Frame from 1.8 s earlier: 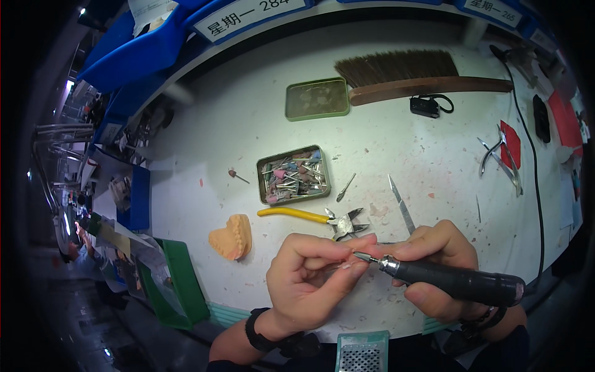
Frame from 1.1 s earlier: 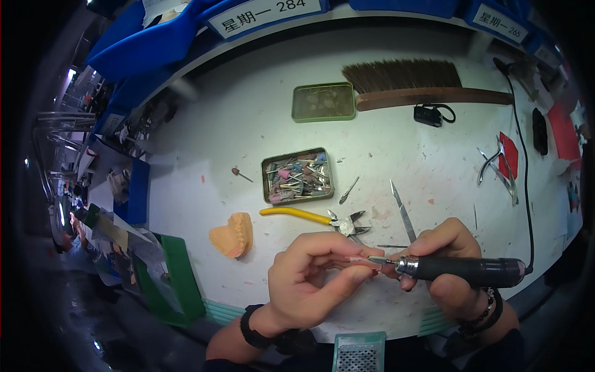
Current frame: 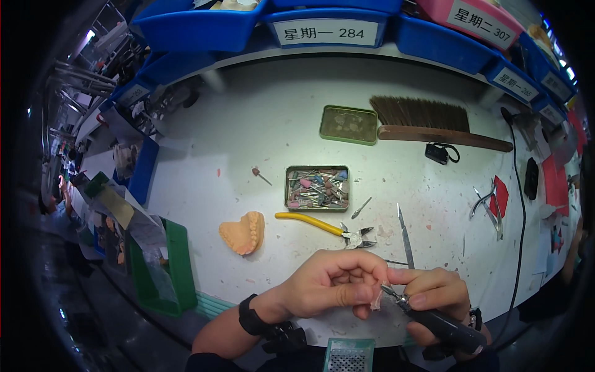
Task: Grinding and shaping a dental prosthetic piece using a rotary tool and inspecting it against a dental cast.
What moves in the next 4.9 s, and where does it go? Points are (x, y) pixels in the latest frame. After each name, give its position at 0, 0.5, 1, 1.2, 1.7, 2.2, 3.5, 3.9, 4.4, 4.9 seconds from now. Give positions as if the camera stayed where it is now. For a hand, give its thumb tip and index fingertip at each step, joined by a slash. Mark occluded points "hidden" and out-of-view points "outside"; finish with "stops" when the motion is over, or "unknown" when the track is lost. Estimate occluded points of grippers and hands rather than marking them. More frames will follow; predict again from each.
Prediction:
black rotary grinding handpiece: (439, 325) (439, 326) (440, 327) (444, 330) (440, 329) (445, 335) (433, 340) (433, 343) (440, 335) (454, 301)
small pink dental prosthetic piece: (377, 298) (378, 300) (376, 302) (377, 306) (376, 306) (380, 309) (377, 305) (377, 303) (376, 306) (384, 272)
left hand: (367, 293)/(383, 280) (369, 296)/(384, 283) (366, 300)/(383, 285) (364, 306)/(385, 286) (366, 310)/(383, 290) (370, 309)/(385, 291) (367, 301)/(382, 288) (369, 300)/(384, 288) (366, 305)/(385, 287) (370, 286)/(373, 267)
right hand: (401, 326)/(416, 300) (400, 324)/(418, 300) (402, 335)/(418, 306) (403, 338)/(419, 308) (401, 335)/(420, 307) (394, 343)/(417, 314) (396, 342)/(411, 318) (397, 343)/(412, 319) (396, 346)/(412, 320) (430, 312)/(437, 271)

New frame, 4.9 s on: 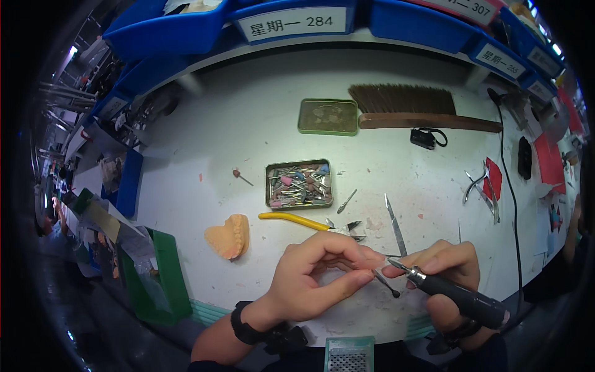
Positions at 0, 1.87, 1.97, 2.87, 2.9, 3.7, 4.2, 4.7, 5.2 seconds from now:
black rotary grinding handpiece: (456, 295) (455, 286) (453, 286) (447, 292) (447, 292) (457, 291) (461, 294) (464, 282) (450, 283)
small pink dental prosthetic piece: (377, 267) (370, 263) (368, 263) (369, 267) (369, 267) (374, 275) (379, 296) (384, 281) (389, 280)
left hand: (364, 283)/(365, 263) (371, 272)/(369, 262) (369, 272)/(367, 263) (364, 273)/(367, 262) (365, 273)/(368, 263) (356, 274)/(367, 260) (368, 295)/(374, 286) (372, 293)/(378, 279) (381, 297)/(387, 284)
right hand: (430, 308)/(434, 263) (421, 291)/(423, 253) (417, 292)/(420, 257) (408, 296)/(409, 261) (409, 298)/(409, 262) (427, 309)/(424, 267) (427, 315)/(419, 290) (431, 300)/(425, 272) (399, 280)/(408, 260)

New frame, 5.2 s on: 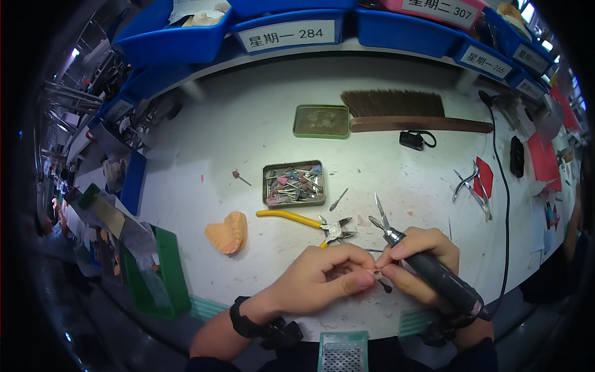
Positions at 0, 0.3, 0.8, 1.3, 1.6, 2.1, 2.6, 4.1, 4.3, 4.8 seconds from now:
black rotary grinding handpiece: (435, 273) (432, 276) (428, 281) (437, 277) (436, 271) (428, 276) (431, 275) (437, 272) (420, 241) (390, 226)
small pink dental prosthetic piece: (376, 272) (375, 270) (371, 276) (373, 277) (369, 273) (366, 264) (361, 263) hidden hidden hidden
orange-yellow dental cast: (228, 233) (228, 233) (228, 233) (228, 233) (228, 233) (228, 233) (228, 233) (228, 233) (231, 234) (293, 240)
left hand: (369, 288)/(375, 277) (366, 284)/(370, 266) (361, 281)/(359, 274) (362, 291)/(363, 283) (361, 284)/(367, 260) (354, 269)/(357, 253) (347, 259)/(350, 250) (236, 255)/(224, 247) (240, 251)/(233, 249) (276, 259)/(271, 254)
right hand: (385, 272)/(392, 251) (386, 270)/(389, 253) (383, 276)/(385, 261) (383, 275)/(389, 258) (384, 272)/(391, 248) (375, 270)/(388, 245) (380, 265)/(391, 241) (391, 261)/(394, 254) (382, 266)/(387, 266) (386, 249)/(395, 204)

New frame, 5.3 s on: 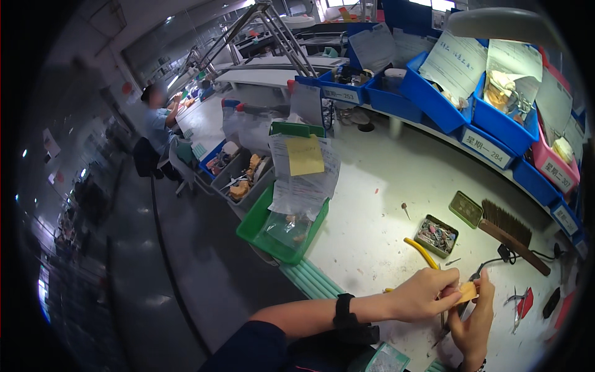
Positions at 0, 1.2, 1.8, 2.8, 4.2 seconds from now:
orange-yellow dental cast: (467, 292) (460, 304) (456, 317) (447, 319) (449, 312)
left hand: (458, 295)/(447, 292) (426, 303)/(429, 281) (434, 323)/(443, 311) (430, 330)/(431, 309) (353, 273)/(357, 259)
right hand: (453, 311)/(485, 272) (436, 318)/(469, 284) (433, 329)/(461, 296) (444, 332)/(447, 310) (434, 332)/(448, 327)

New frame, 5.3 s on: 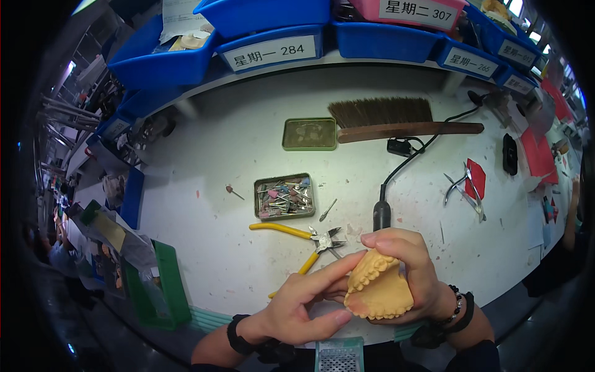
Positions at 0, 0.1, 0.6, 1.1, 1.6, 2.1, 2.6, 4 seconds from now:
small pink dental prosthetic piece: (357, 304) (357, 304) (357, 300) (357, 291) (356, 293) (355, 299) hidden (327, 299)
left hand: (345, 314)/(355, 250) (346, 314)/(357, 252) (355, 307)/(355, 254) (349, 312)/(366, 300) (350, 312)/(363, 302) (352, 315)/(354, 309) (355, 310)/(363, 308) (339, 315)/(325, 283)
right hand: (359, 306)/(379, 244) (359, 308)/(380, 245) (366, 308)/(377, 238) (367, 309)/(362, 243) (368, 310)/(360, 245) (367, 308)/(357, 245) (374, 301)/(356, 253) (376, 298)/(368, 251)

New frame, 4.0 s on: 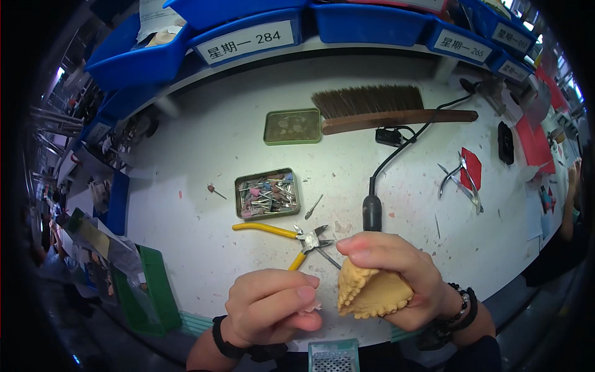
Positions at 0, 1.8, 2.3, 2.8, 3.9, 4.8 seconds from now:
black rotary grinding handpiece: (372, 217) (451, 251) (409, 264) (423, 316) (406, 323) (417, 308)
small pink dental prosthetic piece: (311, 306) hidden hidden (339, 278) hidden (342, 276)
orange-yellow dental cast: (374, 290) (332, 257) stops
left hand: (326, 321)/(309, 288) (321, 246)/(320, 236) (351, 258)/(351, 250) (327, 277)/(337, 267) unknown
right hand: (367, 301)/(354, 253) (447, 250)/(423, 242) (404, 292)/(393, 267) (385, 320)/(384, 282) (362, 317)/(368, 298) (388, 316)/(386, 281)

